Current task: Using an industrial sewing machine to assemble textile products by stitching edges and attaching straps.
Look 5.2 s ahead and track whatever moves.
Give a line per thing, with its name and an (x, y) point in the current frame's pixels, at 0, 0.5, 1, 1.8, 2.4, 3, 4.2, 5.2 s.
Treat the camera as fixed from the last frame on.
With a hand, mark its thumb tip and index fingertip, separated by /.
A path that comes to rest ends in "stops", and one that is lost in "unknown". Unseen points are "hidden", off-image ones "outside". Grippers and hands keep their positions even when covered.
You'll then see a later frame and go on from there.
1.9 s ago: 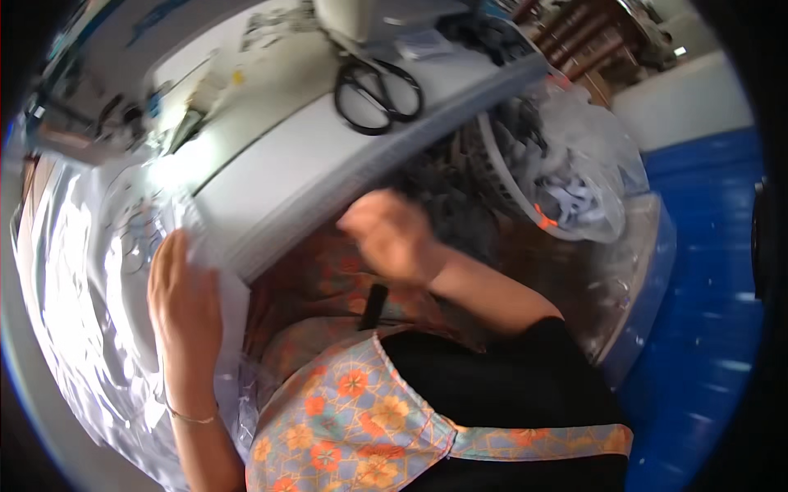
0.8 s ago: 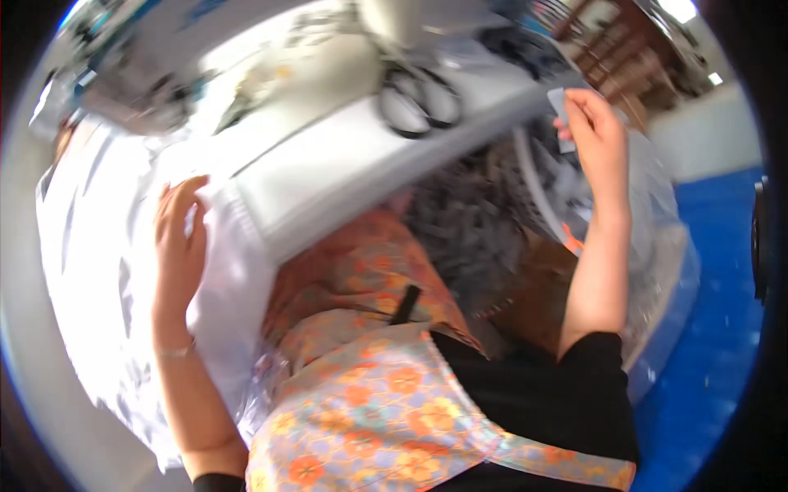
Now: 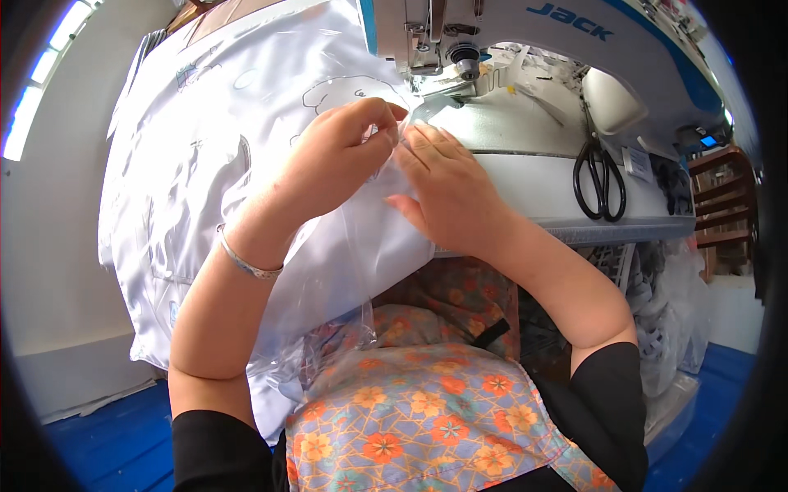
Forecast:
white printed fabric cover with clear plastic panel: (277, 184) (273, 195) (277, 188) (282, 190) (282, 186) (277, 186) (251, 189) (262, 230)
left hand: (385, 136)/(390, 133) (402, 122)/(408, 109) (400, 119)/(412, 103) (406, 119)/(409, 110) (397, 118)/(406, 109) (408, 146)/(416, 118) (238, 137)/(223, 113) (377, 221)/(361, 212)
right hand: (400, 190)/(397, 145) (381, 178)/(390, 143) (381, 182)/(393, 128) (380, 164)/(380, 132) (375, 179)/(384, 142) (431, 255)/(406, 231) (303, 218)/(257, 219) (428, 261)/(410, 230)

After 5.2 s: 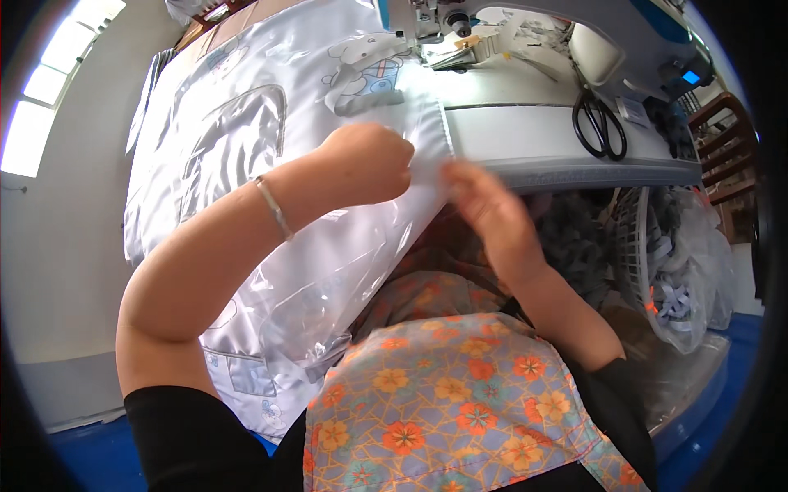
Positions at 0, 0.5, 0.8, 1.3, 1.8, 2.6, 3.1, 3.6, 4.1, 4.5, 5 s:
white printed fabric cover with clear plastic panel: (295, 184) (306, 168) (307, 165) (311, 139) (311, 151) (319, 160) (321, 152) (317, 158) (315, 152) (308, 165) (317, 156)
left hand: (401, 173)/(386, 170) (421, 174)/(420, 165) (427, 173)/(425, 161) (453, 143)/(429, 133) (474, 214)/(423, 172) (442, 170)/(438, 122) (447, 162)/(435, 110) (433, 214)/(438, 140) (423, 159)/(429, 114) (411, 143)/(413, 129) (435, 139)/(436, 125)
right hand: (452, 195)/(432, 175) (399, 258)/(386, 242) (405, 243)/(396, 237) (421, 218)/(411, 212) (420, 241)/(407, 236) (437, 232)/(427, 236) (440, 229)/(425, 214) (431, 255)/(415, 241) (444, 228)/(427, 213) (388, 267)/(375, 249) (410, 249)/(391, 234)

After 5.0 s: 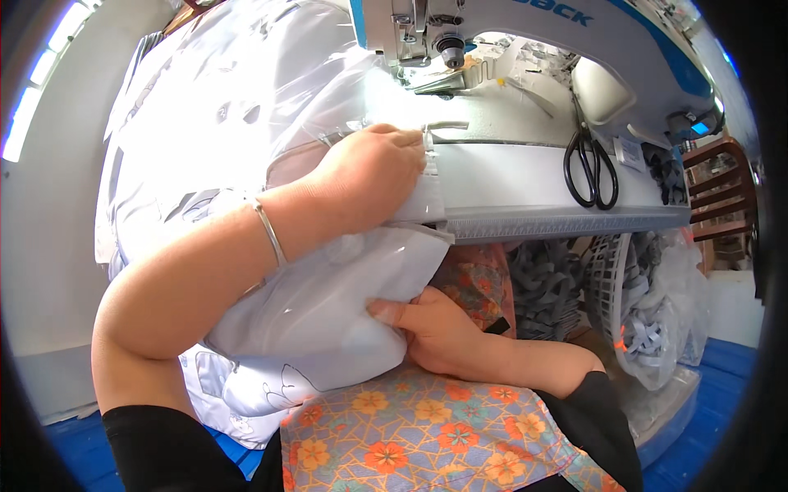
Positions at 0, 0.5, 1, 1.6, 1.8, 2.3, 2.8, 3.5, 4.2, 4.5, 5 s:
white printed fabric cover with clear plastic panel: (277, 191) (280, 179) (281, 184) (286, 199) (287, 199) (289, 195) (287, 188) (253, 197) (294, 258) (276, 243) (276, 225)
left hand: (409, 174)/(413, 157) (388, 155)/(411, 123) (397, 146)/(410, 116) (381, 139)/(409, 118) (365, 134)/(399, 116) (366, 134)/(400, 116) (379, 136)/(405, 126) (308, 305)/(284, 276) (386, 199)/(374, 183) (358, 336)/(359, 318) (355, 222)/(358, 171)
right hand: (370, 304)/(353, 278) (358, 282)/(338, 273) (366, 261)/(344, 260) (389, 261)/(369, 254) (393, 258)/(373, 250) (391, 252)/(371, 246) (405, 223)/(381, 220) (340, 210)/(326, 205) (278, 295)/(249, 252) (469, 267)/(429, 254) (496, 245)/(505, 246)

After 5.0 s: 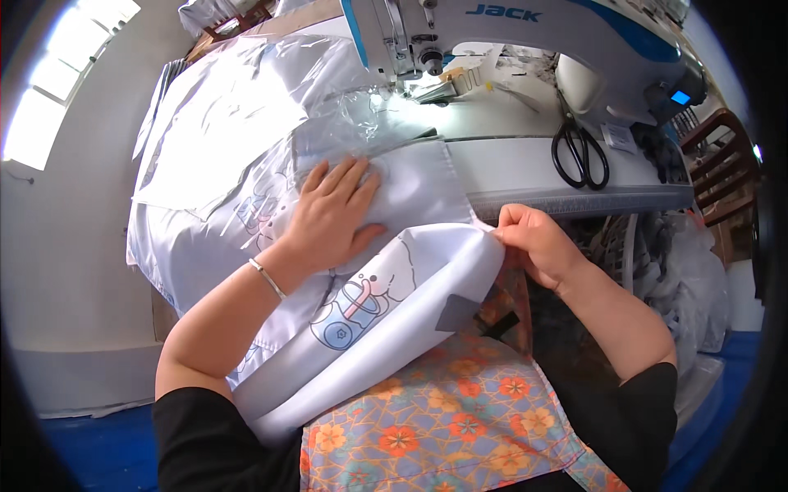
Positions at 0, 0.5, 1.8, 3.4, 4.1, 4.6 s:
white printed fabric cover with clear plastic panel: (302, 215) (293, 191) (301, 186) (340, 166) (422, 166) (422, 166)
long grey fabric strap: hidden hidden hidden (658, 307) (685, 306) (675, 241)
left hand: (370, 217)/(370, 171) (386, 206)/(388, 202) (394, 133)/(392, 127) (349, 112)/(367, 96) (485, 196)/(528, 177) (671, 261)/(671, 245)
right hand: (493, 226)/(502, 227) (417, 230)/(405, 219) (428, 182)/(417, 172) (660, 314)/(659, 320) (694, 296)/(692, 302) (673, 273)/(670, 263)

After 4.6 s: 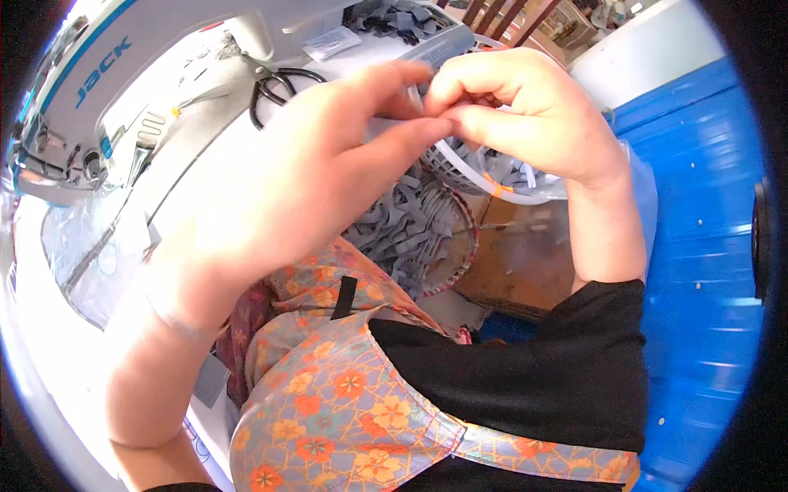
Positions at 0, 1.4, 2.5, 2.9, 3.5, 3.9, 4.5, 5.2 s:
white printed fabric cover with clear plastic panel: (98, 289) (98, 289) (94, 335) (98, 334) (95, 344) (100, 340) (103, 336) (104, 329)
long grey fabric strap: (425, 96) (121, 333) (142, 215) (136, 210) hidden hidden hidden hidden
left hand: (426, 126)/(425, 104) (83, 303)/(87, 294) (129, 221)/(127, 217) (127, 219)/(126, 212) (133, 210)/(139, 204) (130, 208)/(130, 211) (132, 204)/(132, 208) (157, 343)/(153, 308)
right hand: (457, 129)/(441, 124) (115, 246)/(98, 240) (173, 238)/(156, 244) (168, 219)/(148, 214) (101, 212)/(73, 219) (165, 248)/(153, 248) (148, 212)/(136, 207) (157, 220)/(149, 215)

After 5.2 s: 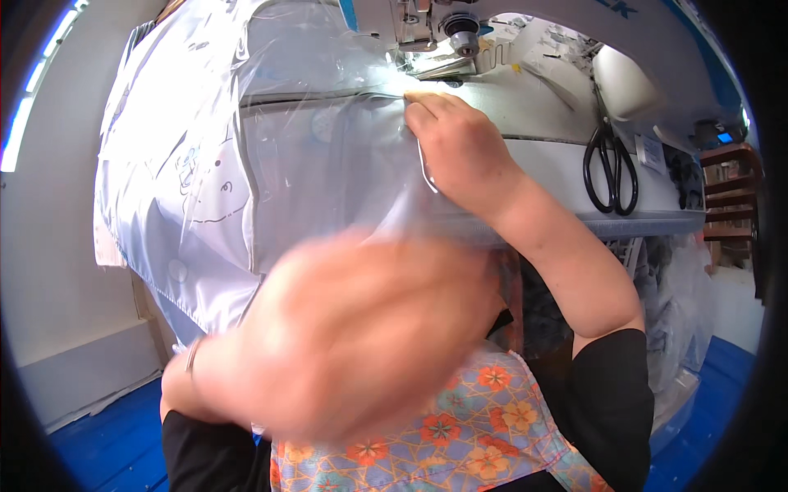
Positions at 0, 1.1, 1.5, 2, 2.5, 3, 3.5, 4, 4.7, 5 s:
white printed fabric cover with clear plastic panel: (265, 184) (245, 185) (237, 184) (240, 184) (242, 187) (247, 181) (247, 177) (242, 180) (250, 166) (255, 209)
left hand: (427, 326)/(481, 306) (387, 119)/(401, 95) (385, 109)/(399, 84) (390, 106)/(404, 84) (389, 104)/(399, 86) (391, 109)/(399, 99) (394, 119)/(404, 102) (388, 113)/(399, 97) (396, 123)/(391, 110) (295, 294)/(303, 255)
right hand: (420, 134)/(414, 120) (414, 158)/(401, 139) (441, 93)/(426, 78) (443, 85)/(428, 68) (426, 168)/(404, 137) (460, 94)/(453, 77) (475, 48)/(486, 50) (415, 190)/(398, 177) (427, 141)/(410, 128) (419, 150)/(413, 113)

